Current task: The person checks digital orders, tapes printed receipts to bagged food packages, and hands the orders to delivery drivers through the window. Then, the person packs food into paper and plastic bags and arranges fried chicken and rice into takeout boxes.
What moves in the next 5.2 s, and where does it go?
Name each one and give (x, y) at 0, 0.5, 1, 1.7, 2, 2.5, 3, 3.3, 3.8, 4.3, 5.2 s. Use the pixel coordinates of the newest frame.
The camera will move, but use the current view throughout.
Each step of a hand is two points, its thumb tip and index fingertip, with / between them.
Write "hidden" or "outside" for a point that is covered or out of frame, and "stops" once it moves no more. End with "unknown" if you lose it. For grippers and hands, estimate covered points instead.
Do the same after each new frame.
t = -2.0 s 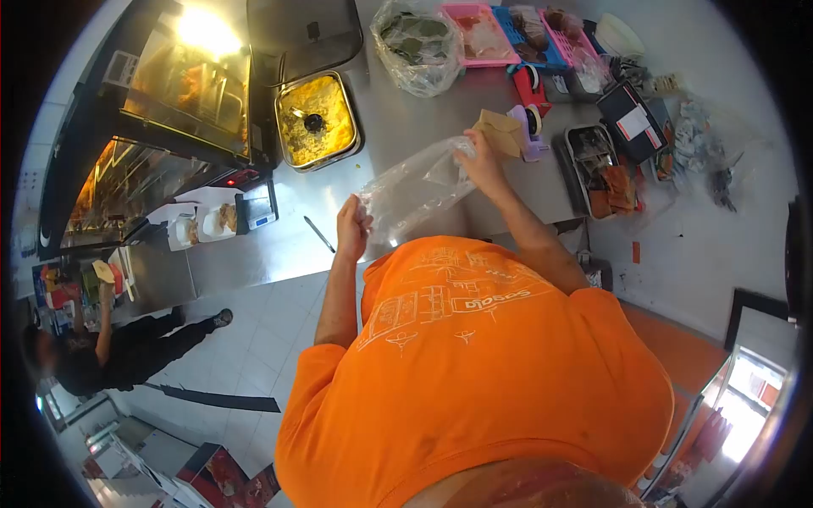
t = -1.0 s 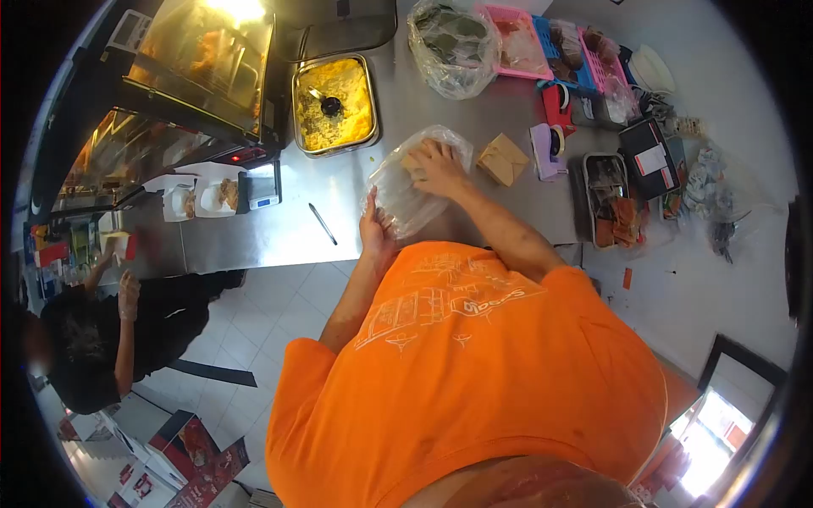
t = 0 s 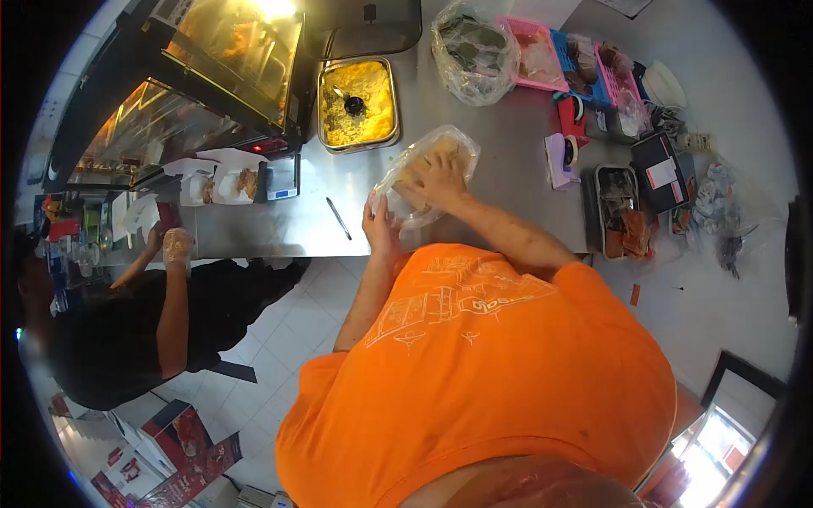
clear plastic bag: (426, 175) (421, 190) (425, 188) (458, 193) (476, 189) (521, 195) (519, 192) (566, 182) (619, 144) (534, 170) (533, 209)
brown paper food packet: (445, 152) (436, 178) (456, 180) (480, 198) (496, 211) (546, 196) (533, 178) (583, 163) (640, 143) (548, 160) (549, 197)
brown paper food packet: (412, 188) (404, 201) (415, 195) (439, 193) (465, 197) (523, 219) (530, 214) (585, 208) (635, 190) (543, 195) (523, 225)
left hand: (379, 199)/(381, 194) (379, 190)/(374, 195) (344, 198)/(325, 184) (434, 220)/(424, 166) (470, 202)/(473, 169) (520, 172)/(520, 161) (512, 176)/(499, 164) (558, 161)/(543, 149) (601, 97)/(581, 89) (533, 159)/(513, 160) (526, 223)/(524, 218)
right hand: (412, 186)/(415, 157) (487, 143)/(489, 142) (489, 148)/(502, 162) (487, 228)/(494, 178) (481, 190)/(481, 174) (618, 176)/(622, 163) (653, 193)/(659, 191) (627, 204)/(635, 193) (646, 184)/(635, 155) (605, 120)/(604, 118) (530, 208)/(526, 212)

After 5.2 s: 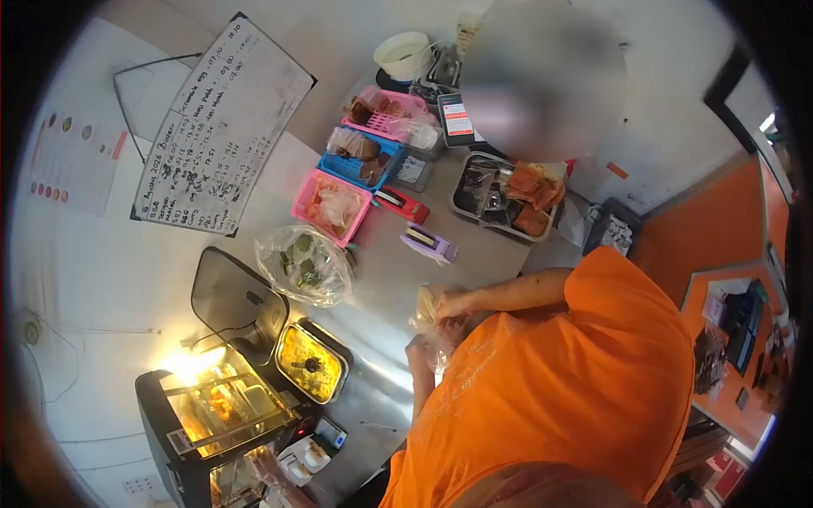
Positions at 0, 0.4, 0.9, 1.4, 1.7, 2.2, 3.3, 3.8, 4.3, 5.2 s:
clear plastic bag: (434, 324) (434, 326) (425, 300) (424, 301) (426, 297) (428, 277) (417, 321) (421, 306) stops
brown paper food packet: (432, 305) (444, 317) (420, 314) (396, 322) (390, 305) (410, 254) (439, 298) (452, 304) (474, 314) (474, 314)
brown paper food packet: (438, 342) (442, 344) (447, 339) (448, 340) (449, 331) (460, 305) (406, 320) (411, 313) (406, 318) (406, 318)
left hand: (437, 343)/(435, 339) (430, 339)/(429, 337) (416, 338)/(419, 326) (398, 344)/(398, 334) (403, 334)/(403, 323) (425, 305)/(421, 296) (409, 321)/(396, 321) (454, 326)/(447, 323) (565, 267)/(563, 267) (700, 287)/(695, 286)
right hand: (434, 324)/(437, 326) (444, 335)/(444, 329) (431, 350)/(423, 343) (413, 346)/(418, 329) (413, 327)/(419, 310) (426, 290)/(417, 283) (464, 147)/(462, 125) (555, 190)/(557, 185) (773, 248)/(773, 244) (787, 253)/(786, 255)

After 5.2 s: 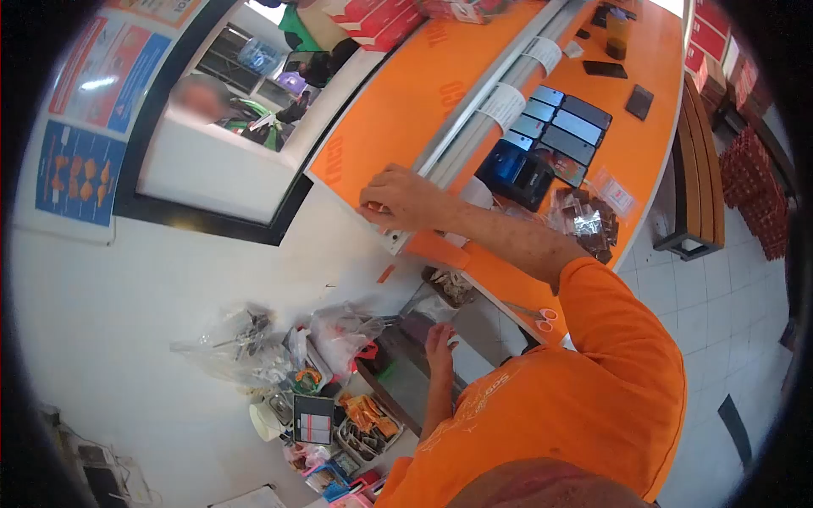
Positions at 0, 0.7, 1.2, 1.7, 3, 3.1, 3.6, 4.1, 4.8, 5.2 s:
clear plastic bag: (432, 499) (432, 499) (432, 499) (432, 499) (432, 499) (432, 499) outside outside outside (408, 506)
white printed receipt: hidden (314, 156) (373, 291) (381, 466) outside (424, 506) (432, 504) (422, 493) (416, 496) (400, 495)
left hand: (445, 327)/(447, 325) (424, 307)/(423, 304) (371, 289)/(319, 269) (388, 473)/(366, 465) outside outside outside/(436, 503) (432, 499)/(435, 491) outside outside
right hand: (365, 213)/(372, 208) (316, 149)/(335, 121) (366, 274)/(334, 272) (386, 462)/(372, 464) outside (401, 505)/(403, 502) (410, 504)/(405, 499) (387, 472)/(389, 472) (433, 491)/(435, 481) (416, 491)/(390, 481)

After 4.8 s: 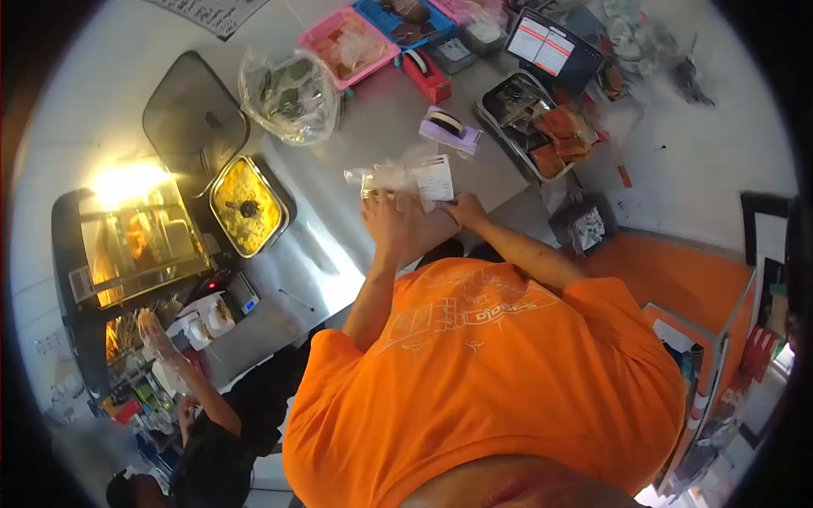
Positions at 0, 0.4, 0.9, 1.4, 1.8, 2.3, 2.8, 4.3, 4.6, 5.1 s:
clear plastic bag: (400, 184) (459, 193) (705, 374) (772, 352) (773, 303) (770, 317) (770, 317) hidden hidden hidden
brown paper food packet: (379, 193) (443, 215) hidden hidden hidden hidden hidden hidden hidden hidden
white printed receipt: (433, 179) (480, 182) (700, 376) (773, 357) (774, 303) (770, 319) hidden hidden hidden hidden
plastic bag of red takeout boxes: (730, 401) (730, 401) (730, 401) (730, 401) (730, 401) (730, 401) (732, 396) (739, 364) (751, 320) (755, 341)
left hand: (411, 195)/(395, 191) (450, 183)/(448, 175) (702, 373)/(717, 352) (658, 376)/(670, 364) (631, 362)/(634, 351) (632, 364)/(634, 353) (636, 364)/(637, 353) (621, 356)/(620, 345) (634, 360)/(634, 348) (585, 357)/(583, 341)
right hand: (438, 204)/(450, 205) (498, 219)/(518, 179) (695, 376)/(703, 352) (770, 348)/(772, 342) (770, 297)/(765, 300) unknown

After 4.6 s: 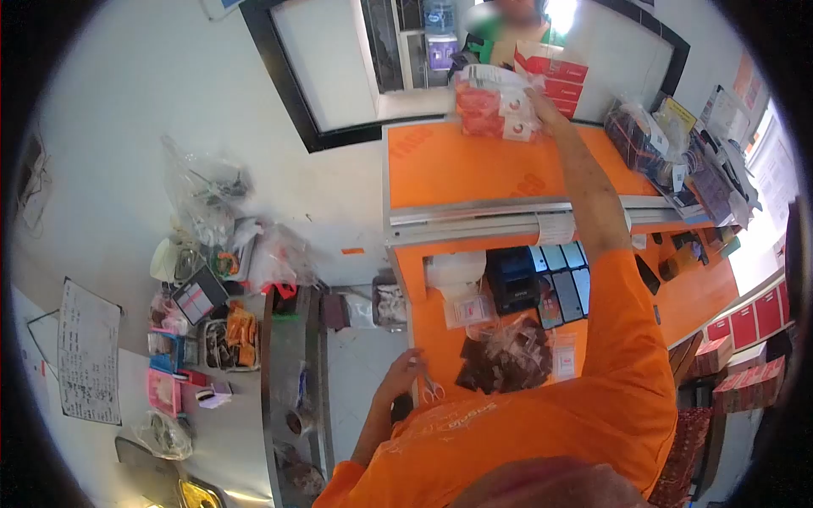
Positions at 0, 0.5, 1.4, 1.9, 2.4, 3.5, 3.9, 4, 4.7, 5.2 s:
plastic bag of red takeout boxes: (495, 107) (477, 111) (484, 112) (484, 112) (484, 112) (484, 112) (484, 112) (484, 112) hidden hidden
pack of white plastic bags: (360, 310) (360, 310) (360, 310) (360, 310) (359, 308) (302, 262) (272, 234) (271, 237) (255, 243) (249, 240)
left hand: (423, 364)/(421, 353) (396, 416)/(390, 406) (303, 423)/(302, 425) (306, 403)/(304, 406) (322, 384)/(309, 376) (299, 285)/(327, 289) (279, 250)/(280, 251) (275, 252)/(276, 255) (234, 256)/(229, 244) (237, 251)/(232, 237)
right hand: (525, 86)/(523, 88) (470, 141)/(469, 115) (345, 419)/(346, 416) (343, 378)/(344, 379) (367, 324)/(366, 326) (336, 266)/(335, 266) (315, 223)/(305, 224) (308, 234)/(304, 237) (279, 249)/(281, 253) (264, 250)/(271, 247)

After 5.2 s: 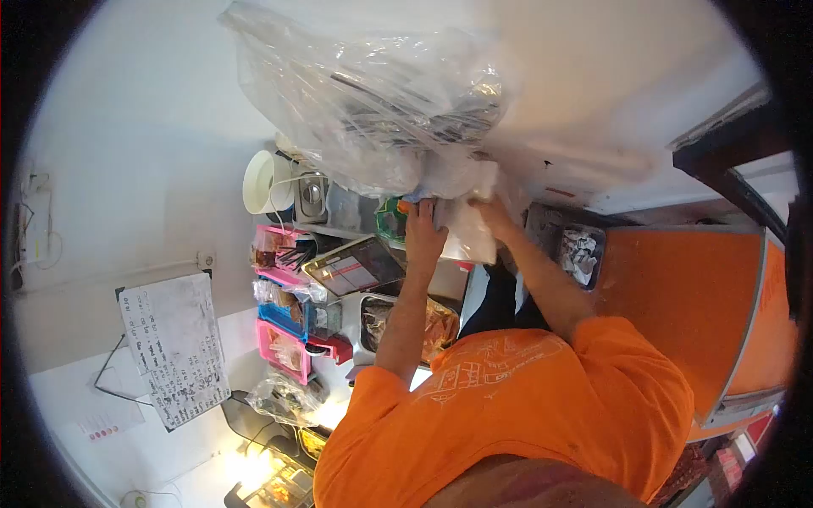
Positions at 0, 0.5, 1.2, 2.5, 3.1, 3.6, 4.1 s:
pack of white plastic bags: (470, 213) (474, 217) (451, 240) (429, 465) hidden hidden hidden
left hand: (442, 227)/(431, 200) (481, 248)/(460, 219) (485, 255)/(458, 224) (437, 493)/(429, 488) outside outside outside
right hand: (470, 202)/(476, 193) (483, 217)/(495, 201) (469, 217)/(478, 204) (428, 443)/(429, 441) outside outside outside

